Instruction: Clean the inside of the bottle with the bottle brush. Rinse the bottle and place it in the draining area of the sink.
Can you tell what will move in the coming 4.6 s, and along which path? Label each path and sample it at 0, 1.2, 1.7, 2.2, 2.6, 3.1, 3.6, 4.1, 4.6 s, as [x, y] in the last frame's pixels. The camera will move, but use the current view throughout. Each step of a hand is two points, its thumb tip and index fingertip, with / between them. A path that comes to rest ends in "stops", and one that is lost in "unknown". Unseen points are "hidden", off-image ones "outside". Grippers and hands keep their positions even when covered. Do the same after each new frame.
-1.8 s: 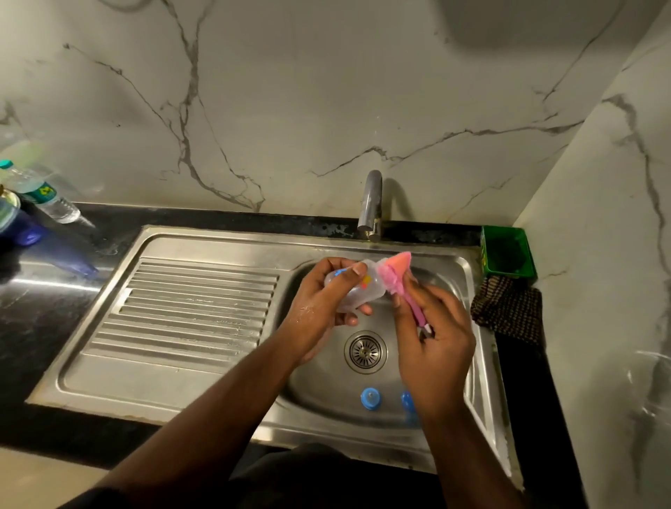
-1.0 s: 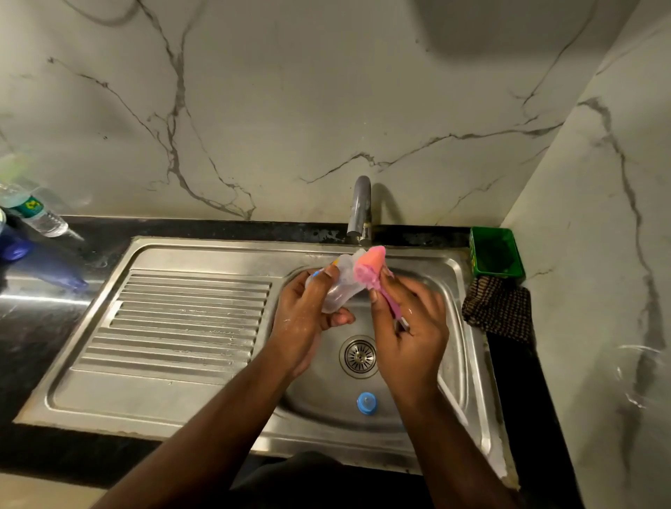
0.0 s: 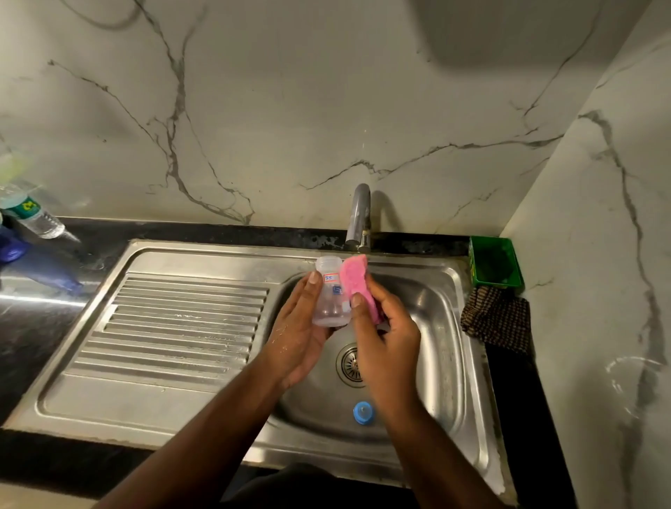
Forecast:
clear plastic baby bottle: [330, 293] [330, 288] [327, 296] [337, 306] [404, 338] [417, 344] [356, 305] [354, 289] [356, 276]
pink sponge bottle brush with white handle: [369, 310] [392, 326] [376, 309] [388, 323] [484, 369] [537, 438] [529, 415] stops
left hand: [318, 278]/[345, 279] [315, 276]/[327, 279] [330, 289]/[320, 299] [337, 302]/[330, 281] [405, 346]/[398, 314] [425, 365]/[422, 333] [355, 301]/[360, 296] [370, 236]/[361, 242] [357, 249]/[362, 264]
right hand: [358, 298]/[366, 276] [366, 311]/[364, 289] [360, 299]/[359, 269] [368, 315]/[363, 289] [472, 363]/[483, 340] [479, 373]/[498, 359] [340, 313]/[352, 293] [341, 293]/[349, 285] [345, 275]/[362, 260]

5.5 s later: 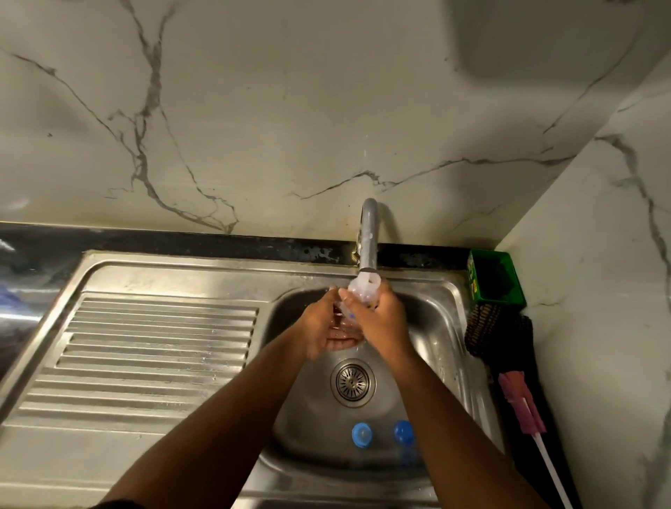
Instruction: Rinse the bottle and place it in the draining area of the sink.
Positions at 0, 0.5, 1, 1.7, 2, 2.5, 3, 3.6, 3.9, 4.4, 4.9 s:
clear plastic baby bottle: [361, 294] [355, 304] [364, 300] [353, 320] [348, 309] [341, 313] [337, 295] [346, 301] [358, 297] [356, 303] [357, 310]
left hand: [338, 288]/[358, 311] [334, 297]/[342, 304] [338, 305]/[347, 307] [355, 295]/[361, 309] [344, 277]/[358, 287] [345, 289]/[360, 299] [340, 281]/[356, 287] [342, 275]/[357, 294] [346, 288]/[370, 299] [336, 263]/[349, 272] [346, 248]/[361, 263]
right hand: [339, 294]/[358, 280] [342, 310]/[359, 289] [350, 309]/[373, 291] [358, 295]/[353, 301] [351, 279]/[346, 298] [343, 281]/[344, 278] [344, 283]/[340, 274] [360, 305]/[355, 290] [352, 300]/[358, 290] [343, 314]/[362, 286] [343, 319]/[367, 293]

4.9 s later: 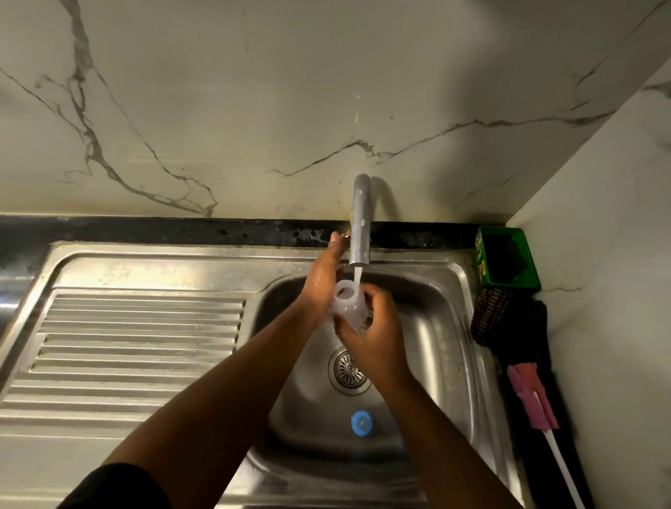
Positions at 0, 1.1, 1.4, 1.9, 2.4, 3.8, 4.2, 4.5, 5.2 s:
clear plastic baby bottle: [350, 304] [365, 329] [368, 366] [364, 396] [362, 406] [113, 348] [94, 345] stops
left hand: [335, 234]/[354, 249] [357, 253]/[359, 256] [285, 372]/[262, 323] [262, 434]/[237, 375] [256, 436]/[236, 382] [114, 372]/[97, 338] [99, 371]/[82, 344] [97, 378]/[74, 359] [259, 438]/[270, 408]
right hand: [334, 315]/[362, 284] [348, 344]/[367, 321] [355, 380]/[374, 353] [359, 418]/[376, 384] [354, 422]/[362, 397] [78, 378]/[101, 331] [50, 374]/[92, 332] [57, 380]/[103, 329] [306, 396]/[312, 387]

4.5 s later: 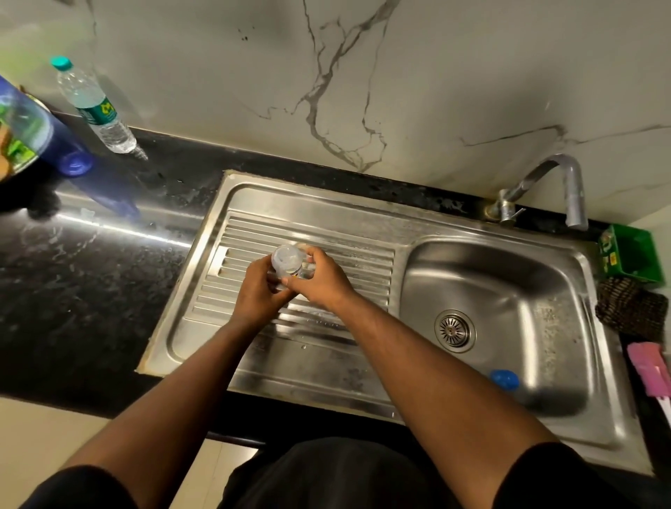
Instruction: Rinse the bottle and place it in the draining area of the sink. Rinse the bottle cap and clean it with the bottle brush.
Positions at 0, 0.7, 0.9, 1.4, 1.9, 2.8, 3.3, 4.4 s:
light blue bottle cap with nipple: [464, 376] [464, 376] [464, 376] [446, 358] [519, 275] [521, 251] [510, 244] [518, 245]
left hand: [301, 288]/[293, 267] [424, 362]/[424, 341] [421, 370]/[420, 360] [429, 355]/[423, 353] [537, 224]/[515, 219] [526, 231]/[520, 235] [518, 230]/[529, 247] [506, 250]/[513, 249]
right hand: [280, 282]/[302, 249] [457, 338]/[458, 332] [473, 385]/[461, 370] [455, 357]/[451, 350] [520, 272]/[530, 267] [530, 253]/[531, 247] [540, 240]/[530, 245] [516, 248]/[530, 247]

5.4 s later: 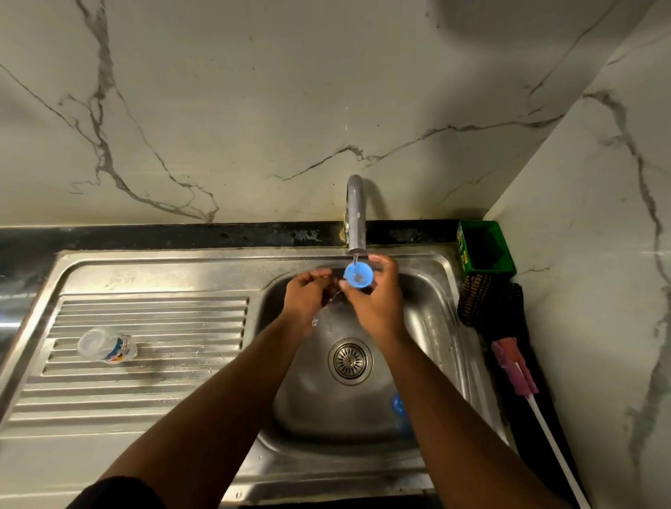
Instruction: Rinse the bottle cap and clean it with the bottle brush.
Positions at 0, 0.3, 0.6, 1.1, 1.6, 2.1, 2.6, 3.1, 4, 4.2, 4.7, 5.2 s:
pink sponge bottle brush with white handle: [534, 404] [534, 404] [534, 404] [534, 404] [530, 428] [468, 399] [432, 389] [389, 372] [407, 344] [395, 353] [399, 354] [393, 345]
light blue bottle cap with nipple: [359, 275] [356, 278] [363, 282] [375, 346] [392, 355] [352, 366] [332, 365] [330, 366] [333, 335] [327, 333] [347, 348] [325, 340]
left hand: [329, 280]/[335, 276] [348, 250]/[349, 236] [366, 243]/[362, 252] [393, 360]/[377, 356] [406, 369]/[393, 354] [361, 387]/[358, 356] [332, 385]/[333, 353] [328, 383]/[331, 350] [339, 356]/[337, 322] [335, 352]/[331, 319] [344, 364]/[344, 333] [332, 358]/[330, 327]
right hand: [340, 287]/[363, 261] [347, 277]/[354, 266] [364, 276]/[347, 284] [414, 341]/[421, 337] [475, 367]/[476, 341] [373, 383]/[369, 361] [346, 377]/[343, 361] [351, 377]/[349, 368] [363, 341]/[369, 335] [351, 353]/[355, 345] [364, 354]/[366, 345] [349, 350]/[352, 342]

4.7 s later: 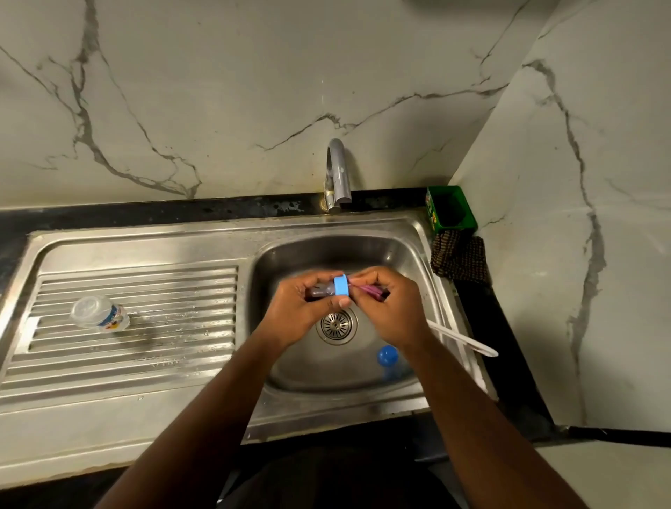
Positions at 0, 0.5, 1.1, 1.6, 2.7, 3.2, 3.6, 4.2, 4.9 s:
pink sponge bottle brush with white handle: [384, 295] [377, 288] [360, 292] [372, 288] [376, 296] [363, 303] [379, 290] [386, 289] [378, 296]
light blue bottle cap with nipple: [340, 287] [319, 280] [314, 284] [307, 270] [316, 276] [316, 277] [335, 281] [341, 280] [333, 285]
left hand: [338, 300]/[336, 275] [327, 294]/[323, 270] [316, 296]/[319, 272] [316, 285]/[316, 262] [318, 291]/[318, 259] [320, 293]/[322, 267] [338, 295]/[339, 265] [344, 294]/[344, 263] [338, 296]/[343, 274]
right hand: [356, 289]/[357, 282] [342, 288]/[344, 281] [341, 299]/[340, 280] [339, 290]/[337, 271] [345, 295]/[339, 277] [336, 299]/[332, 285] [349, 292]/[350, 282] [358, 286]/[354, 275] [352, 294]/[351, 285]

